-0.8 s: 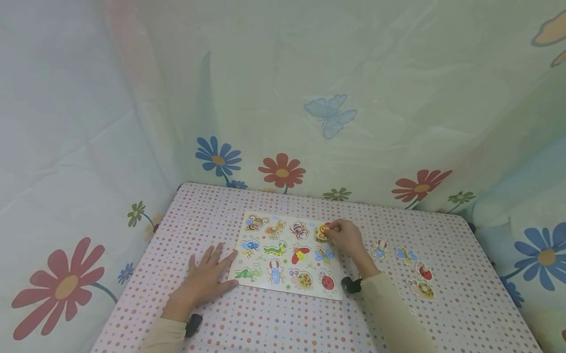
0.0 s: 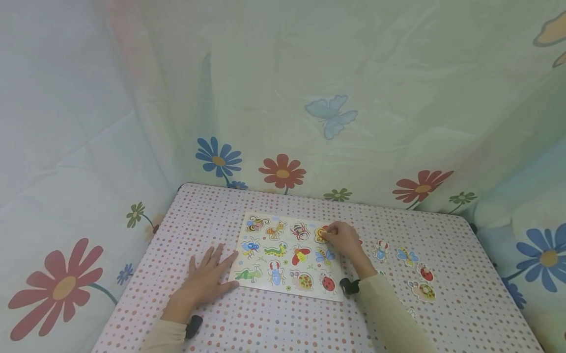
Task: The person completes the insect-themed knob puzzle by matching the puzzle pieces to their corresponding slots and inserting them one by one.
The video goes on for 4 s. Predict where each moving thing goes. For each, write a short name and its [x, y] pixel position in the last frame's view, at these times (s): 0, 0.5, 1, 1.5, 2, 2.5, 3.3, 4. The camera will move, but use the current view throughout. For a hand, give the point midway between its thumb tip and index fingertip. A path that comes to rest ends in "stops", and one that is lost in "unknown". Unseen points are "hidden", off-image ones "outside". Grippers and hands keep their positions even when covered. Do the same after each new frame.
right hand: [338, 234] [337, 234] [336, 234] [341, 231] [349, 231] [362, 239] [381, 268] [387, 296]

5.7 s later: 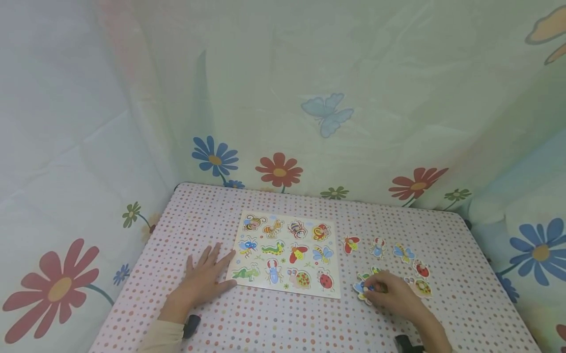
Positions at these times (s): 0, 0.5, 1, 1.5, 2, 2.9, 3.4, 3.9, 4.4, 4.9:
blue fly puzzle piece: [363, 290] [347, 281] [327, 270] [309, 260] [288, 250] [249, 246] stops
right hand: [375, 290] [361, 279] [343, 271] [324, 263] [300, 251] [265, 244] [260, 247] stops

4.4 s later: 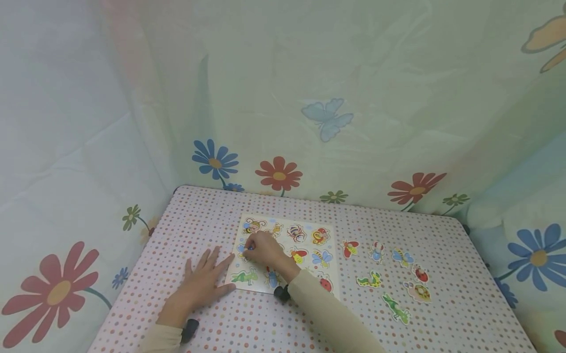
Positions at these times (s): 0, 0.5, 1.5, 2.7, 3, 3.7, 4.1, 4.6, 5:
right hand: [257, 252] [259, 249] [294, 249] [357, 262] [373, 268] [380, 279] [380, 280] [380, 281] [376, 278]

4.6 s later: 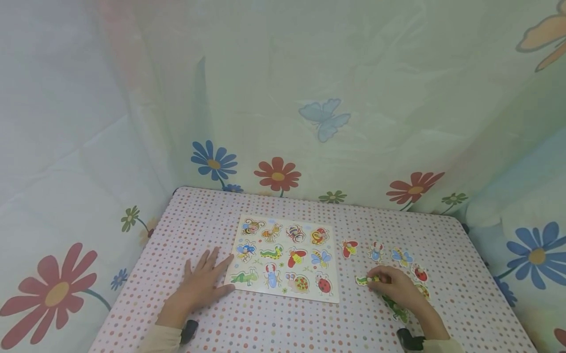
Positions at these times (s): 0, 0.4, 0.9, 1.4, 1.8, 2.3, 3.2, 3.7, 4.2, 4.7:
green caterpillar puzzle piece: [367, 280] [364, 278] [346, 269] [322, 260] [304, 256] [284, 251] [270, 251] stops
right hand: [379, 280] [375, 277] [358, 269] [335, 261] [317, 257] [297, 252] [281, 252] stops

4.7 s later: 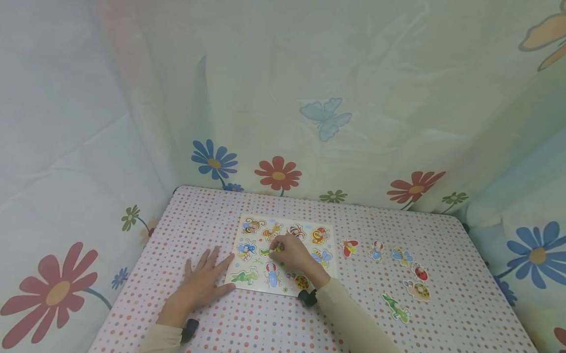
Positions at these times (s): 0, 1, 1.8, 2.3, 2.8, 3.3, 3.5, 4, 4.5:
right hand: [282, 253] [301, 245] [330, 245] [357, 241] [361, 243] [362, 246] [362, 246] [362, 245] [352, 246]

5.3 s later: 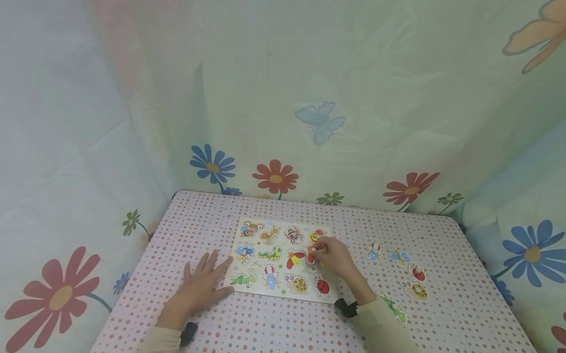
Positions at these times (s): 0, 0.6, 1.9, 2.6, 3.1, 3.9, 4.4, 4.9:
red-winged firefly puzzle piece: [313, 254] [298, 255] [293, 259] stops
right hand: [325, 251] [310, 253] [305, 257] [312, 248] [327, 239] [383, 237] [414, 247] [418, 256]

